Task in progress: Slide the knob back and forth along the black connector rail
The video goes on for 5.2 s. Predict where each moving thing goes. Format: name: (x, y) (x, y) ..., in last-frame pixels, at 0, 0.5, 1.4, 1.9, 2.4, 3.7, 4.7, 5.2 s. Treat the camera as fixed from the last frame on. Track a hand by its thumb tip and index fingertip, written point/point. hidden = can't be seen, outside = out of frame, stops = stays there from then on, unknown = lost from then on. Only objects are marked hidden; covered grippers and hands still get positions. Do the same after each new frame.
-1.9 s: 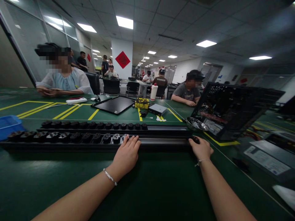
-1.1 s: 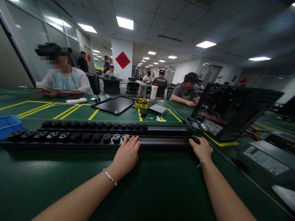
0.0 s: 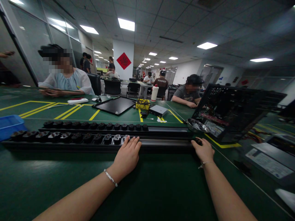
black round knob: (199, 142) (199, 142) (200, 142) (200, 142) (201, 142) (204, 142) stops
right hand: (193, 140)/(195, 140) (193, 140)/(195, 140) (194, 141)/(197, 139) (194, 140)/(197, 139) (195, 141)/(198, 139) (198, 141)/(201, 140) stops

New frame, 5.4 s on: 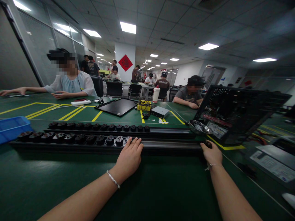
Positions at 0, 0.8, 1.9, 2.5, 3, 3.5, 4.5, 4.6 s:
right hand: (202, 143)/(205, 142) (202, 143)/(206, 142) (203, 143)/(207, 143) (204, 143)/(208, 144) (204, 143)/(208, 143) (205, 143)/(210, 144) stops

